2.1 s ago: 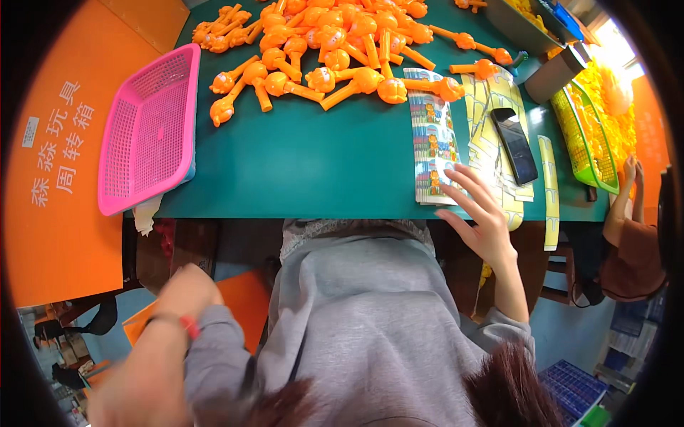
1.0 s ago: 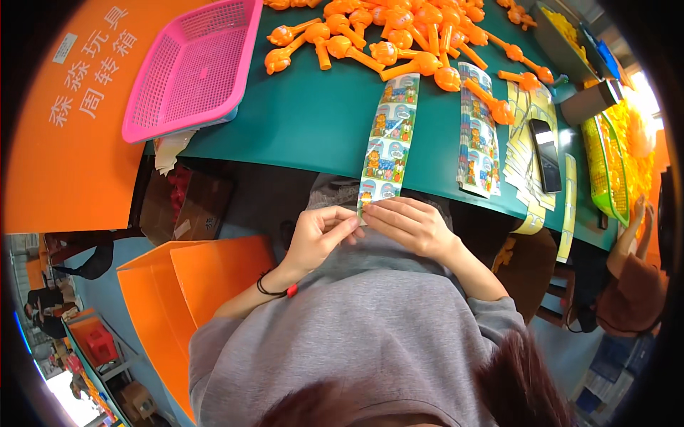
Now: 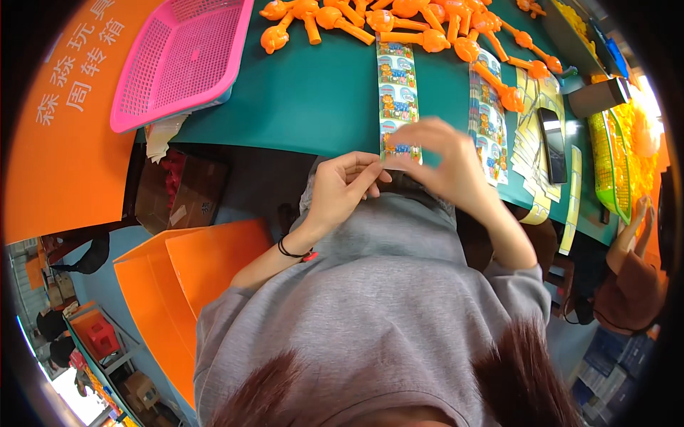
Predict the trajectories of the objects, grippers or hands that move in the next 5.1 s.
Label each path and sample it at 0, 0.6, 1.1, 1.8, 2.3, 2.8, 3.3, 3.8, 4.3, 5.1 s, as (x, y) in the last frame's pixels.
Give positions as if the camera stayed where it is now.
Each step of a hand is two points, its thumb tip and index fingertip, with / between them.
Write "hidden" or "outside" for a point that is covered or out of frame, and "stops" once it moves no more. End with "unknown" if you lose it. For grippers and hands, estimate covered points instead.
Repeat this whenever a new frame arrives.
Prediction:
orange cat-head toy stick: (424, 41) (424, 41) (424, 41) (424, 41) (424, 41) (424, 41) (424, 41) (421, 91) (440, 66) (441, 73)
cartoon cat sticker: hidden hidden hidden hidden hidden (405, 146) (465, 120) (358, 71) (387, 44) (442, 115)
left hand: (378, 166)/(386, 165) (395, 174)/(402, 167) (394, 173)/(401, 167) (384, 175)/(392, 171) (385, 177)/(391, 174) (375, 171)/(379, 165) (402, 170)/(405, 164) (361, 96)/(348, 82) (417, 96)/(386, 67) (425, 119)/(412, 115)
right hand: (400, 150)/(396, 133) (409, 171)/(409, 160) (411, 166)/(408, 157) (400, 169)/(400, 160) (401, 169)/(403, 158) (417, 147)/(418, 141) (466, 148)/(468, 142) (429, 122)/(428, 82) (473, 63)/(440, 52) (464, 66)/(440, 57)

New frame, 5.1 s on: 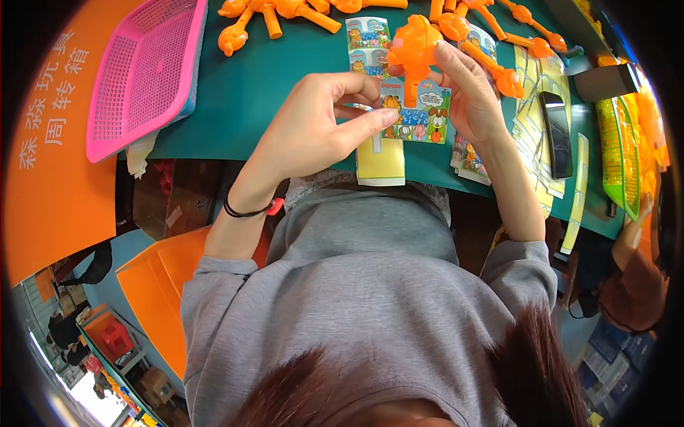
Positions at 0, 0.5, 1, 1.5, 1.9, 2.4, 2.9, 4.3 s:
orange cat-head toy stick: (414, 60) (416, 61) (413, 61) (413, 62) (411, 65) (406, 62) (408, 69) (402, 78)
cartoon cat sticker: (416, 111) (414, 108) (413, 108) (413, 110) (413, 113) (394, 102) (368, 72) (368, 83)
left hand: (394, 119)/(381, 114) (395, 114)/(388, 108) (394, 113)/(389, 107) (395, 114)/(386, 106) (405, 125)/(384, 113) (409, 108)/(366, 56) (381, 100)/(350, 65) (360, 102)/(364, 67)
right hand: (441, 49)/(413, 39) (440, 52)/(412, 44) (437, 50)/(410, 45) (437, 51)/(409, 45) (430, 53)/(406, 48) (416, 58)/(404, 47) (420, 94)/(416, 51) (431, 59)/(410, 74)

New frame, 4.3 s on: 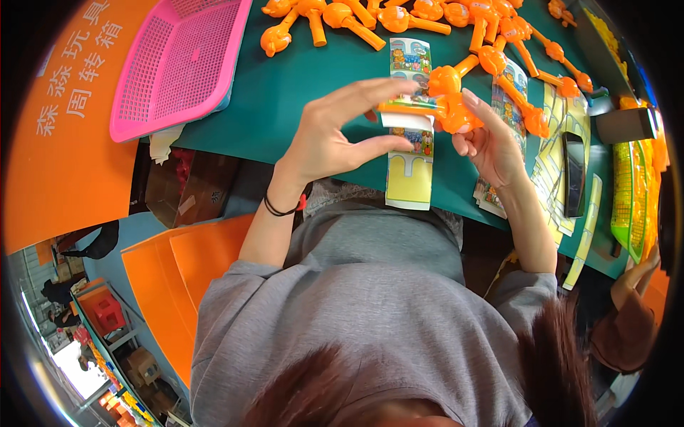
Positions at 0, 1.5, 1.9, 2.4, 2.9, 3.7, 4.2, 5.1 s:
cartoon sticker strip with yellow backing: (410, 128) (403, 149) (403, 148) (401, 148) (403, 147) (414, 147) (399, 153) (399, 153)
orange cat-head toy stick: (445, 111) (197, 55) stops
orange cat-head toy stick: (449, 78) (449, 78) (449, 78) (449, 78) (449, 78) (449, 78) (449, 78) (466, 88)
cartoon cat sticker: (411, 110) (214, 54) stops
cartoon cat sticker: hidden hidden hidden hidden (404, 161) (416, 144) (404, 119) (453, 150)
left hand: (399, 126)/(408, 92) (389, 187)/(398, 187) (395, 205)/(406, 184) (398, 199)/(403, 187) (397, 194)/(402, 185) (400, 171)/(407, 164) (381, 130)/(383, 118) (424, 132)/(422, 129)
right hand: (469, 92)/(447, 104) (418, 221)/(406, 204) (404, 197)/(403, 174) (409, 192)/(406, 181) (413, 181)/(410, 173) (438, 166)/(439, 161) (452, 102)/(441, 60) (502, 76)/(463, 62)

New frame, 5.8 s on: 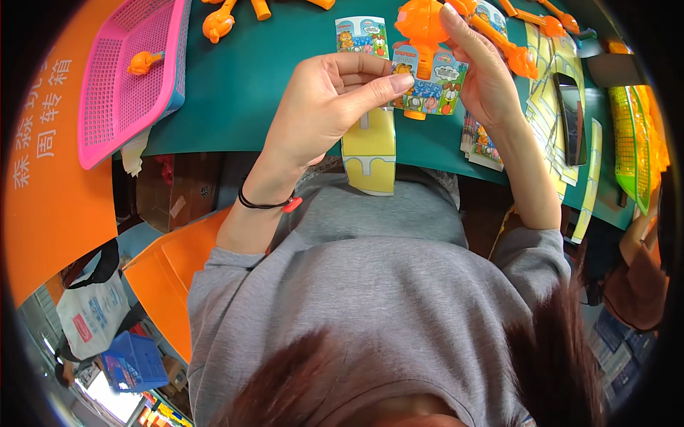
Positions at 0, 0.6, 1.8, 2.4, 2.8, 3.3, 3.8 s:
orange cat-head toy stick: (423, 37) (420, 37) (418, 39) (408, 49) (412, 32) (404, 49) (397, 41)
cartoon cat sticker: (427, 82) (422, 82) (414, 83) (344, 65) (333, 32) stops
left hand: (408, 84)/(403, 79) (408, 84)/(404, 75) (413, 99)/(383, 56) (407, 81)/(345, 17) (376, 75)/(350, 47) (359, 53)/(334, 45) (365, 61)/(346, 31)
right hand: (449, 13)/(417, 14) (467, 20)/(429, 16) (448, 21)/(421, 14) (417, 52)/(403, 24) (446, 37)/(427, 8) (440, 39)/(412, 38) (436, 38)/(407, 29)

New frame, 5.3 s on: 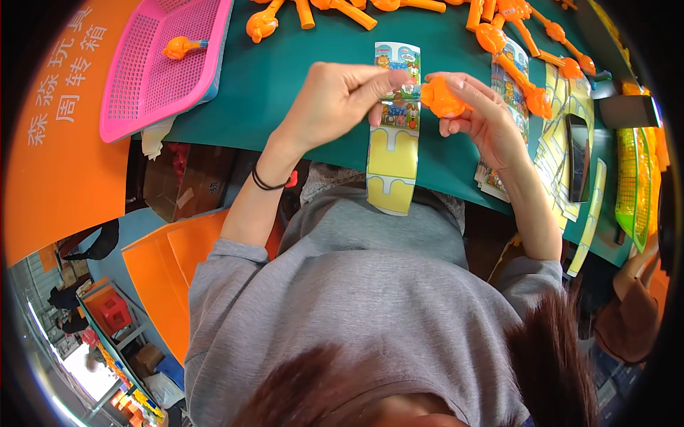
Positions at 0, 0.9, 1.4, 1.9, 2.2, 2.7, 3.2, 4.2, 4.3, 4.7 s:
cartoon sticker strip with yellow backing: (394, 130) (409, 106) (417, 120) (412, 125) (411, 124) (411, 123) (418, 126) stops
orange cat-head toy stick: (430, 96) (182, 87) stops
orange cat-head toy stick: (532, 96) (532, 96) (532, 96) (532, 96) (532, 96) (532, 96) (532, 96) (537, 71) (523, 68) (469, 60)
cartoon cat sticker: (400, 93) (195, 72) stops
cartoon cat sticker: hidden hidden hidden hidden hidden (411, 91) (426, 91) (411, 2) outside (387, 13)
left hand: (400, 97)/(409, 82) (391, 139)/(386, 126) (410, 130)/(415, 114) (407, 134)/(412, 117) (407, 132)/(412, 116) (402, 132)/(406, 115) (417, 160)/(426, 146) (424, 83)/(403, 35) (445, 82)/(403, 12) (427, 83)/(389, 43)
right hand: (455, 76)/(429, 82) (437, 51)/(437, 24) (427, 121)/(423, 105) (428, 116)/(421, 108) (427, 115)/(420, 106) (425, 108)/(420, 99) (437, 79)/(434, 76) (544, 94)/(547, 63) (543, 94)/(531, 50) (495, 60)/(471, 34)

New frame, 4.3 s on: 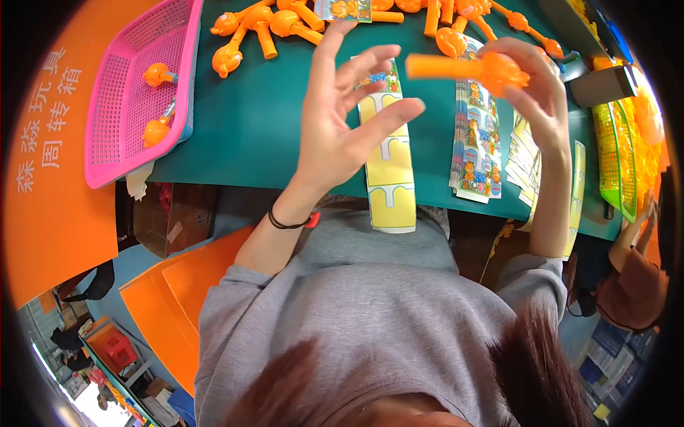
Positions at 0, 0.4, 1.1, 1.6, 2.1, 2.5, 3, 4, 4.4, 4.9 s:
orange cat-head toy stick: (484, 70) (427, 70) (433, 74) (427, 80) (428, 81) (427, 80) (424, 81) (414, 91) (410, 102) (390, 94)
cartoon cat sticker: (344, 9) (344, 35) (428, 123) (428, 122) (427, 123) (425, 123) (419, 121) (386, 92) (382, 91) (362, 94)
left hand: (406, 100)/(358, 34) (389, 102)/(350, 65) (403, 132)/(399, 127) (405, 131)/(400, 126) (406, 130)/(401, 126) (404, 132)/(398, 125) (412, 138)/(389, 110) (385, 118)/(371, 118) (372, 104)/(353, 98) (381, 116)/(364, 92)
right hand: (508, 92)/(492, 49) (455, 66)/(430, 42) (464, 65)/(436, 53) (450, 63)/(417, 53) (450, 61)/(418, 48) (446, 60)/(418, 46) (447, 70)/(422, 54) (439, 92)/(432, 66) (442, 87)/(429, 87) (425, 93)/(405, 70)

